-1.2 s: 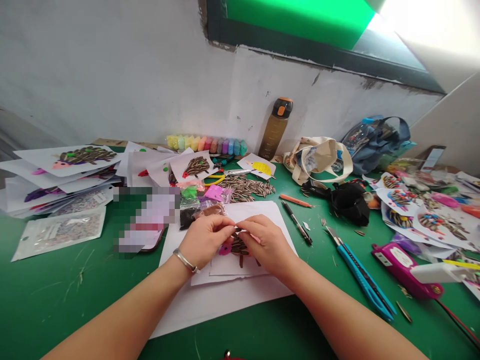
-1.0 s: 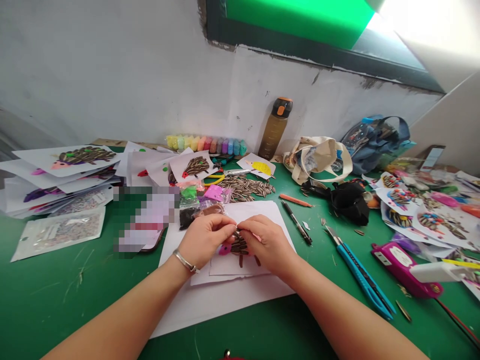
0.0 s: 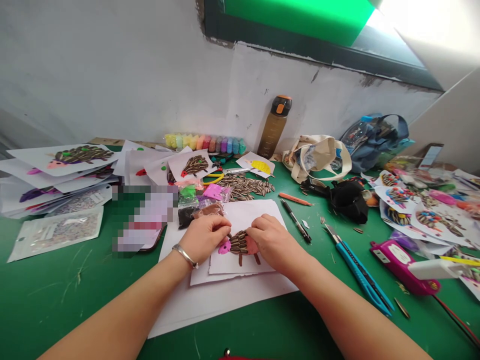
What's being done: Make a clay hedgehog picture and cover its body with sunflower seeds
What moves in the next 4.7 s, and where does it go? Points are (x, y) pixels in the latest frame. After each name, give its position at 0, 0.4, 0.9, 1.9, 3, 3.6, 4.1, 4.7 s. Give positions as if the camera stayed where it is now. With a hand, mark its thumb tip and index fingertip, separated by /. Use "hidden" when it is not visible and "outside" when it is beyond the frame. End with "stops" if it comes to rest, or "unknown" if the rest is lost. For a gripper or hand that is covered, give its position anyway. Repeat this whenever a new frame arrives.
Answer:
striped sunflower seed: hidden hidden hidden hidden hidden (228, 231) (235, 231) (250, 225)
right hand: (254, 236)/(251, 242) (250, 241)/(251, 248) (254, 231)/(256, 244) (256, 229)/(258, 239) (264, 229)/(263, 238) (267, 221)/(256, 214) (236, 236)/(235, 234) (258, 225)/(248, 223)

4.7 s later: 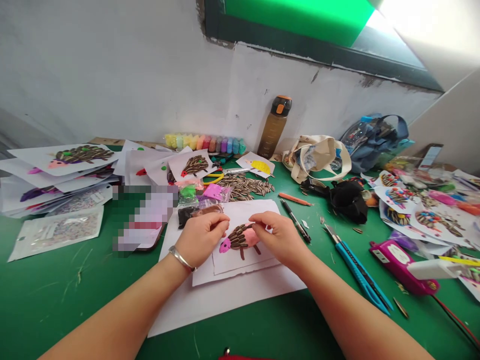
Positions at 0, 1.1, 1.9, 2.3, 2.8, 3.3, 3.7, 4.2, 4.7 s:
left hand: (228, 222)/(231, 224) (234, 250)/(235, 241) (234, 251)/(233, 241) (234, 251)/(233, 241) (234, 251)/(234, 240) (238, 253)/(243, 232) (237, 253)/(243, 231) (238, 254)/(243, 234) (239, 252)/(241, 235)
right hand: (257, 224)/(248, 223) (249, 229)/(250, 239) (250, 230)/(254, 242) (249, 231)/(253, 242) (252, 230)/(253, 242) (254, 227)/(256, 240) (270, 196)/(265, 202) (266, 193)/(261, 194) (277, 197)/(270, 199)

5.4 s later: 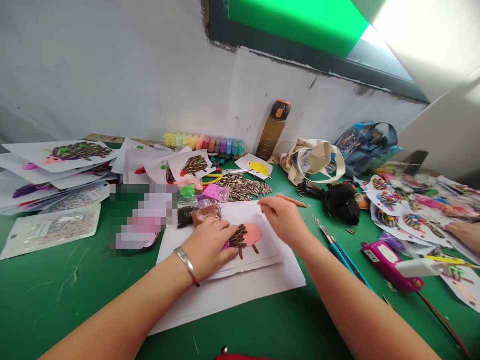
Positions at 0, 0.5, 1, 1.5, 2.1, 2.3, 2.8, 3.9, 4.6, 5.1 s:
striped sunflower seed: (261, 208) (247, 234) (246, 234) hidden hidden hidden hidden hidden hidden hidden
striped sunflower seed: hidden hidden hidden hidden hidden hidden hidden (257, 192) (248, 237) (246, 238)
right hand: (267, 207)/(258, 205) (253, 234)/(248, 240) (252, 234)/(247, 239) (247, 235)/(243, 238) (250, 234)/(250, 242) (249, 235)/(250, 243) (255, 231)/(253, 239) (261, 195)/(256, 199) (254, 237)/(248, 243) (251, 238)/(247, 244)

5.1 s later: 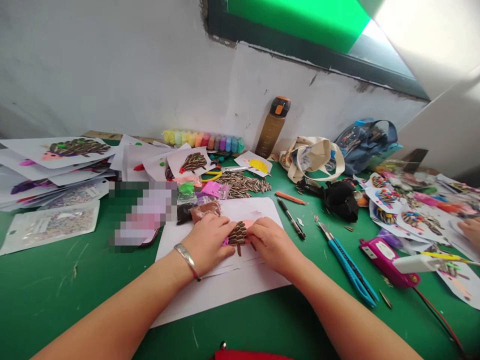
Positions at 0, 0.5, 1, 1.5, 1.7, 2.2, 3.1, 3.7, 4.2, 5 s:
right hand: (249, 234)/(245, 241) (248, 235)/(243, 239) (251, 234)/(252, 244) (253, 231)/(253, 241) (257, 208)/(254, 215) (248, 193)/(245, 194) (257, 237)/(250, 240) (250, 239)/(246, 240) (249, 241)/(246, 243) (248, 241)/(243, 244)

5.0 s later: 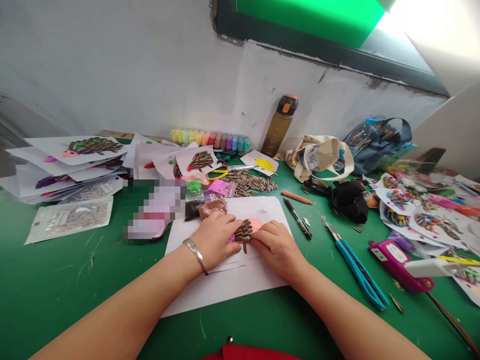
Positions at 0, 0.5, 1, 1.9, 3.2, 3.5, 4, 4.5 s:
right hand: (254, 238)/(249, 241) (257, 237)/(256, 242) (257, 235)/(255, 240) (265, 226)/(261, 232) (261, 214)/(255, 216) (257, 216)/(253, 220) (255, 216)/(254, 222) (254, 217)/(254, 226)

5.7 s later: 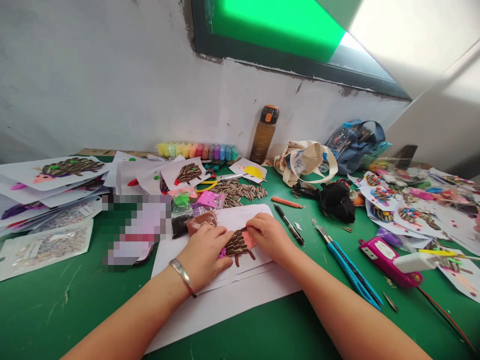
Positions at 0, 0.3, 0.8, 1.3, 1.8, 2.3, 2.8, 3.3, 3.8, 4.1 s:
striped sunflower seed: hidden hidden hidden hidden (248, 209) (246, 234) (244, 233) (244, 234) hidden hidden
right hand: (250, 227)/(246, 234) (249, 227)/(247, 235) (254, 221)/(248, 225) (243, 202)/(240, 208) (254, 209)/(249, 213) (254, 233)/(246, 235) (250, 231)/(244, 235) (251, 232)/(243, 234) (251, 230)/(250, 239) (251, 232)/(250, 239)

